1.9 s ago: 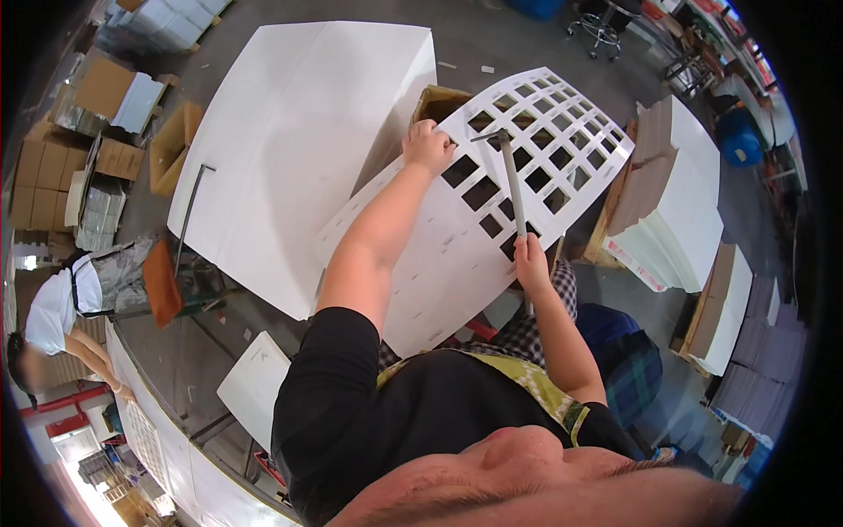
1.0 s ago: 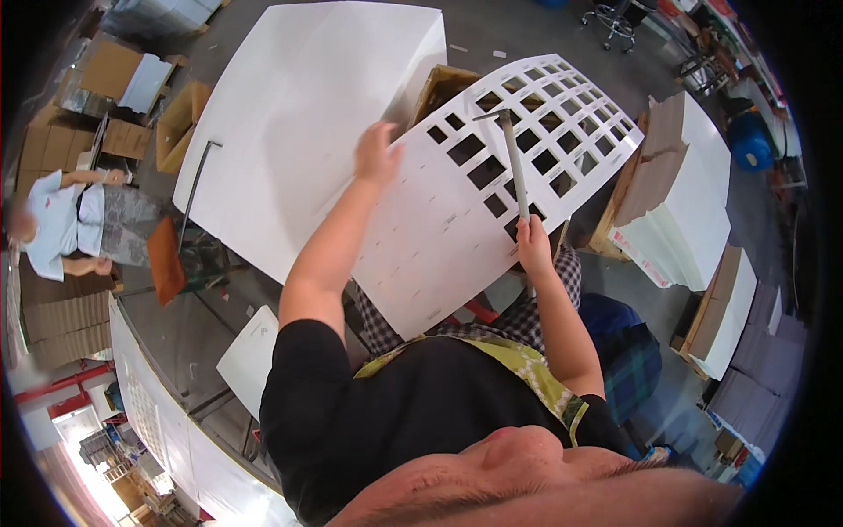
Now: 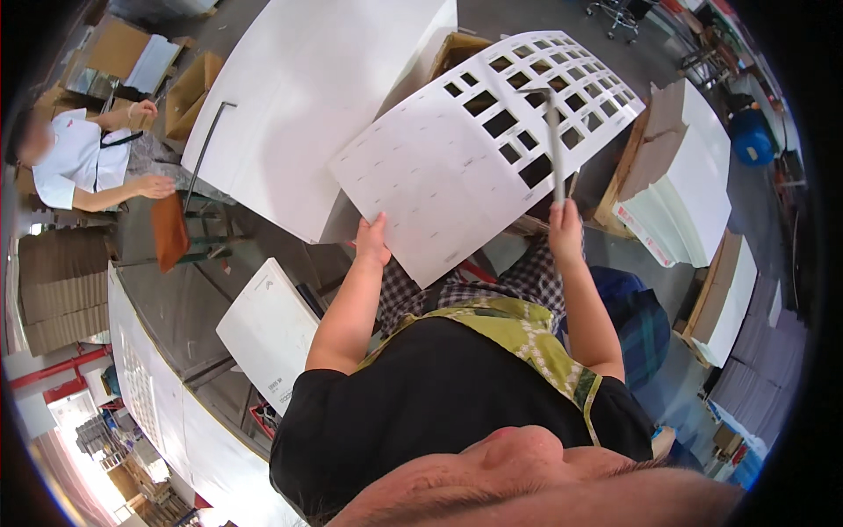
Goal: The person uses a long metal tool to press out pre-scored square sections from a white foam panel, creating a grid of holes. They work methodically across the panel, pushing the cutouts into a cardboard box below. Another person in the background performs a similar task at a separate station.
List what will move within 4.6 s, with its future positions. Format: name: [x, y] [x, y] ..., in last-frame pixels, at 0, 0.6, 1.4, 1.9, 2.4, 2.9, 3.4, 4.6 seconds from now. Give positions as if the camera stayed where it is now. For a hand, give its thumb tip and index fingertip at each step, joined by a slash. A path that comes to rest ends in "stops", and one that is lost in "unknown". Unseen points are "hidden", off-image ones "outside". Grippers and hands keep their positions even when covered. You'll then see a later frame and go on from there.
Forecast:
white panel with rectangular cutouts: [482, 145] [493, 135] [506, 142] [502, 146] stops
long metal pick hammer: [555, 148] [627, 128] [664, 185] [503, 118] [529, 111] [502, 125] [519, 104] [501, 127]
left hand: [383, 213]/[378, 205] [391, 212]/[384, 203] [410, 200]/[406, 191] [416, 196]/[412, 191] stops
right hand: [553, 203]/[557, 208] [601, 137]/[605, 143] [640, 200]/[632, 202] [522, 166]/[528, 173] [525, 166]/[531, 170] [522, 169]/[528, 174] [522, 163]/[529, 169] [513, 186]/[519, 186]

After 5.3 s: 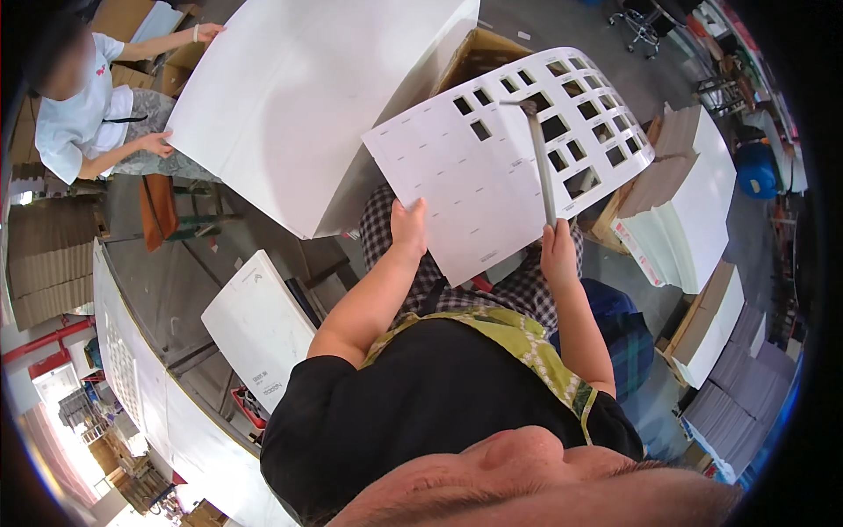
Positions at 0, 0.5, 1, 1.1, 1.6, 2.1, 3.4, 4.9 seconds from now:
long metal pick hammer: [543, 166] [529, 170] [545, 158] [547, 161] [582, 184] [550, 191] [584, 240] [564, 226]
left hand: [423, 197]/[418, 188] [423, 197]/[418, 187] [423, 195]/[420, 187] [423, 195]/[420, 186] [424, 195]/[419, 186] [422, 196]/[418, 186] [503, 168]/[493, 167] [501, 166]/[492, 167]
right hand: [546, 226]/[550, 223] [542, 221]/[548, 222] [547, 219]/[552, 221] [549, 219]/[554, 220] [566, 241]/[567, 237] [557, 255]/[560, 256] [566, 286]/[569, 288] [564, 282]/[566, 282]

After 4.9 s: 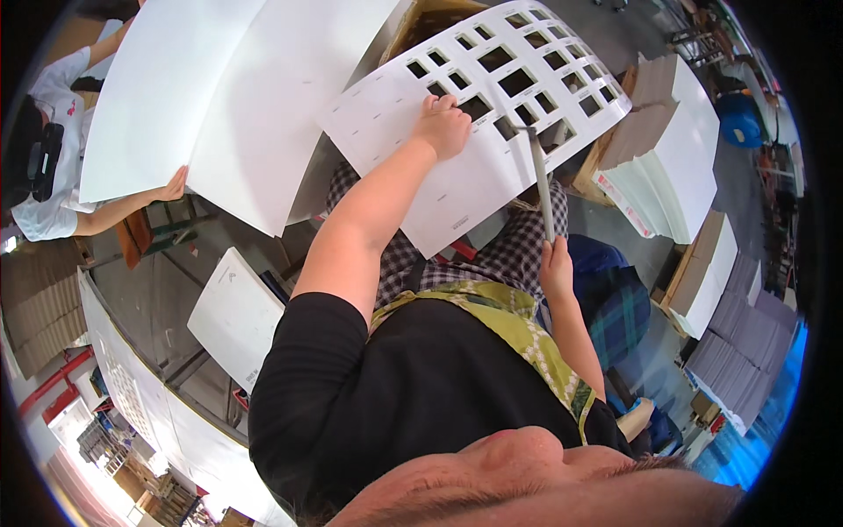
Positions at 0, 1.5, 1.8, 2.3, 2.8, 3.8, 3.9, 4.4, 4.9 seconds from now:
white panel with rectangular cutouts: [485, 112] [489, 116] [490, 117] [494, 113] [495, 111] [483, 121] [484, 119] [494, 111] [511, 122]
long metal pick hammer: [543, 184] [554, 225] [540, 220] [567, 220] [523, 213] [558, 140] [613, 133] [642, 135] [692, 171]
left hand: [466, 128]/[458, 129] [476, 135]/[461, 130] [473, 134]/[459, 130] [485, 135]/[483, 112] [479, 158]/[491, 129] [356, 163]/[348, 159] [372, 168]/[375, 163] [378, 178]/[375, 167] [360, 162]/[359, 147]
right hand: [548, 244]/[551, 243] [554, 283]/[556, 280] [545, 278]/[548, 277] [548, 275]/[549, 275] [522, 270]/[521, 279] [549, 203]/[549, 205] [585, 166]/[588, 173] [628, 124]/[625, 130] [650, 155]/[657, 164]

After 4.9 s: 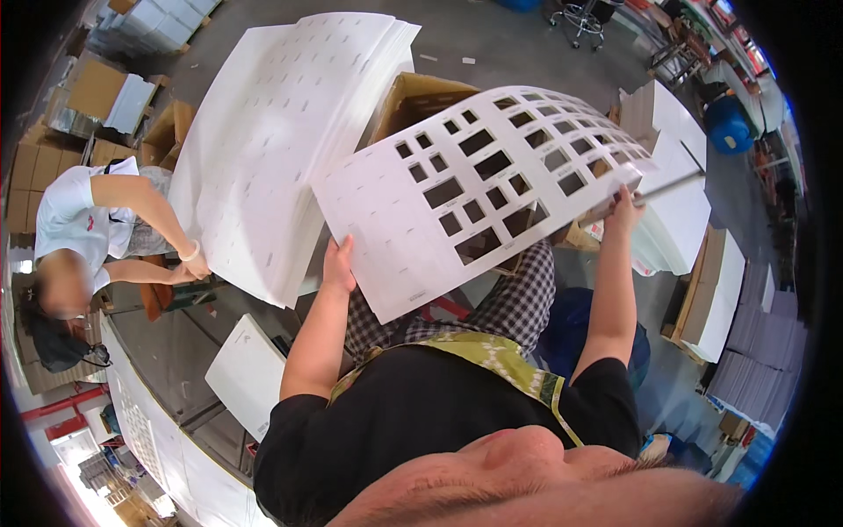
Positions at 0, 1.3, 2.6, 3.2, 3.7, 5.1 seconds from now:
white panel with rectangular cutouts: [481, 184] [505, 236] [512, 229] [512, 233] [517, 235] [497, 210]
long metal pick hammer: [666, 187] [678, 352] [665, 245] [670, 248] [685, 285] [476, 147]
left hand: [352, 235]/[352, 222] [358, 171]/[350, 150] [562, 290]/[583, 284] [564, 292]/[582, 289] [574, 305]/[594, 294] [394, 147]/[391, 154]
right hand: [622, 185]/[632, 192] [647, 369]/[651, 372] [650, 291]/[656, 280] [650, 275]/[653, 277] [657, 311]/[662, 310] [474, 196]/[480, 198]

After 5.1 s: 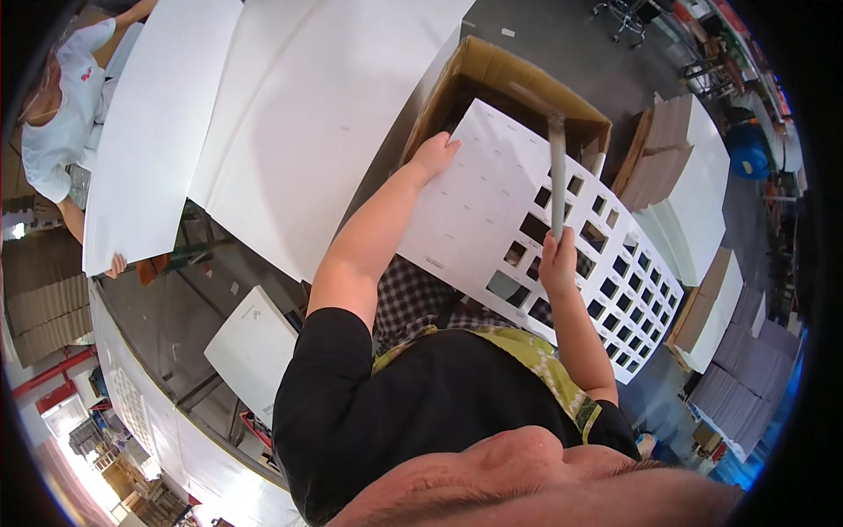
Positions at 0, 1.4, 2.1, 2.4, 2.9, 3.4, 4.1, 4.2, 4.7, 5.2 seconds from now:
long metal pick hammer: [557, 178] [578, 189] [558, 182] [572, 186] [568, 211] [555, 202] [554, 201] [565, 200] [573, 217] [568, 207]
left hand: [459, 144]/[450, 148] [459, 142]/[450, 145] [458, 141]/[451, 145] [456, 139]/[446, 135] [494, 132]/[487, 105] [493, 137]/[486, 104] [490, 130]/[498, 110] [490, 131]/[500, 111] [493, 133]/[500, 114] [498, 133]/[500, 107]
right hand: [547, 230]/[549, 230] [560, 243]/[565, 246] [552, 242]/[556, 247] [566, 251]/[567, 258] [566, 273]/[566, 275] [558, 260]/[555, 260] [561, 262]/[559, 260] [566, 264]/[564, 261] [566, 269]/[567, 268] [566, 268]/[566, 269]

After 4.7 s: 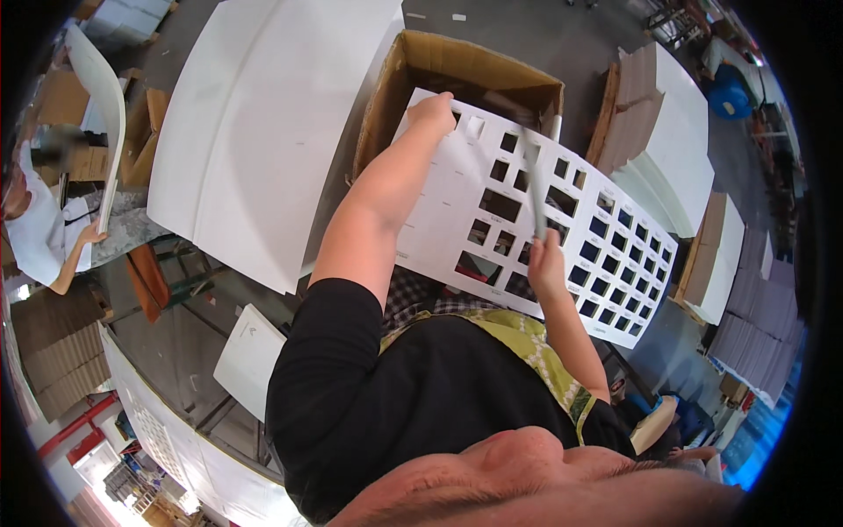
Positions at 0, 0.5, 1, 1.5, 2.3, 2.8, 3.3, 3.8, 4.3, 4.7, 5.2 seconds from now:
long metal pick hammer: [535, 184] [527, 176] [525, 181] [516, 204] [507, 204] [490, 190] [525, 181] [493, 179] [482, 182] [461, 182] [525, 181]
left hand: [442, 118]/[447, 98] [448, 117]/[446, 92] [441, 118]/[448, 105] [404, 127]/[392, 119] [411, 129]/[401, 134] [411, 129]/[400, 132] [412, 127]/[401, 132] [409, 128]/[403, 136] [403, 141]/[397, 150] [403, 140]/[396, 148] [417, 138]/[396, 122]
right hand: [536, 238]/[539, 237] [537, 237]/[538, 238] [536, 244]/[538, 245] [531, 263]/[534, 261] [528, 264]/[531, 264] [514, 249]/[518, 248] [520, 251]/[524, 248] [510, 242]/[514, 240] [504, 233]/[507, 232] [493, 230]/[500, 233] [534, 250]/[534, 251]

